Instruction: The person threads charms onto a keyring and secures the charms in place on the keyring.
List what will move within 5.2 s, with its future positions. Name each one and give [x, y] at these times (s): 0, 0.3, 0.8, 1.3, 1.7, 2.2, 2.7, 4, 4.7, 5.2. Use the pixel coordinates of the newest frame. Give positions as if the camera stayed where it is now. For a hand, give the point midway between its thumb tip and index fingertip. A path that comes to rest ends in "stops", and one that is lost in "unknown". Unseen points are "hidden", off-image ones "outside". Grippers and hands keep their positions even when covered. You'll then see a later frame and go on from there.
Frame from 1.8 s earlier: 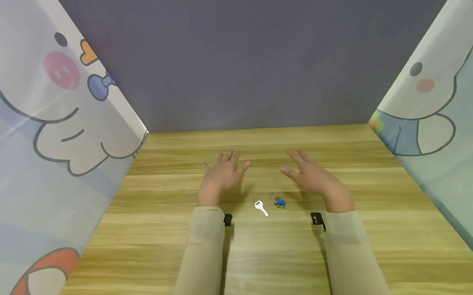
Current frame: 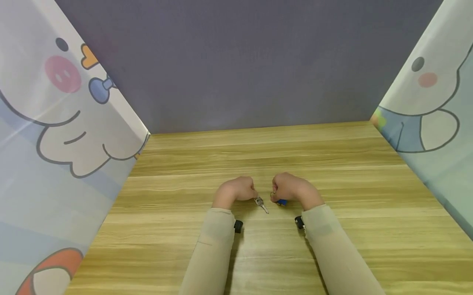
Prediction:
silver key on a keyring: [261, 203] [260, 201] [259, 197] [262, 178] [257, 169] [257, 173] [260, 174] [263, 180] [259, 177] [256, 217]
small blue charm: [282, 202] [282, 202] [282, 202] [269, 179] [272, 176] [279, 177] stops
left hand: [253, 200] [254, 198] [253, 195] [263, 169] [263, 158] [267, 164] [264, 166] stops
right hand: [276, 201] [276, 201] [277, 199] [277, 177] [280, 169] stops

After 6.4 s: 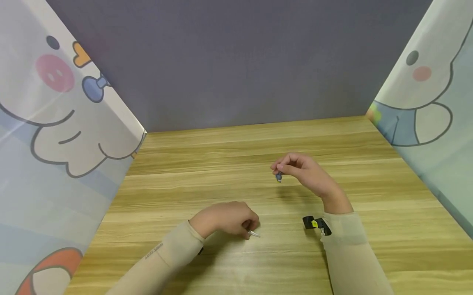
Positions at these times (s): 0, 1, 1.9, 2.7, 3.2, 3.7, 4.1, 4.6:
silver key on a keyring: [252, 234] [252, 182] [256, 183] [264, 185] [242, 267] [242, 267] [242, 267] [243, 256]
small blue charm: [279, 176] [285, 177] [280, 176] [276, 180] [277, 182] stops
left hand: [248, 241] [256, 179] [261, 176] [266, 177] [263, 211] [240, 258] [246, 261] [244, 247]
right hand: [280, 171] [284, 172] [280, 171] [274, 177] [277, 178] [276, 181] [277, 183] [281, 178]

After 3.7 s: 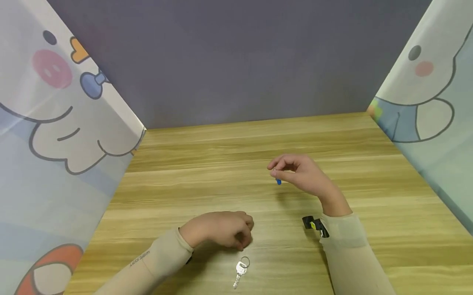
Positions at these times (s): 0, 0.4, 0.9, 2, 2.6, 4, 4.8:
silver key on a keyring: [241, 270] [241, 270] [243, 253] [260, 176] [262, 171] [272, 176] [264, 173]
left hand: [240, 255] [246, 258] [244, 244] [257, 174] [257, 168] [269, 177] [261, 177]

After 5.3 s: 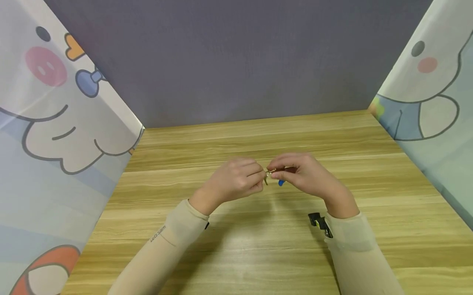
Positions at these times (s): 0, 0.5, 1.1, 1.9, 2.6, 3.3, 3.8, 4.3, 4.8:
silver key on a keyring: [266, 178] [266, 182] [268, 191] [270, 176] [272, 175] [269, 175] stops
small blue charm: [281, 182] [280, 186] [284, 191] [281, 179] [283, 179] [285, 176] hidden hidden hidden
left hand: [262, 178] [263, 179] [265, 189] [272, 170] [274, 169] [274, 167] [272, 169] [273, 169] [272, 165]
right hand: [270, 177] [269, 184] [271, 187] [271, 166] [272, 167] [273, 167] [276, 169] [275, 167] [277, 163]

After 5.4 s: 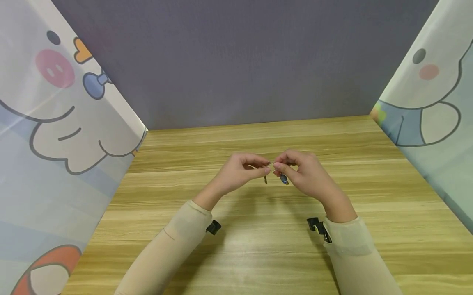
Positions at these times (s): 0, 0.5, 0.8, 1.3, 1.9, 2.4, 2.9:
small blue charm: [284, 179] [281, 179] [281, 179] [281, 179] [282, 180] [283, 181] [282, 192]
left hand: [271, 168] [271, 168] [271, 168] [273, 169] [271, 172] [271, 174] [266, 182]
right hand: [276, 169] [274, 169] [274, 168] [274, 169] [275, 169] [277, 169] [277, 182]

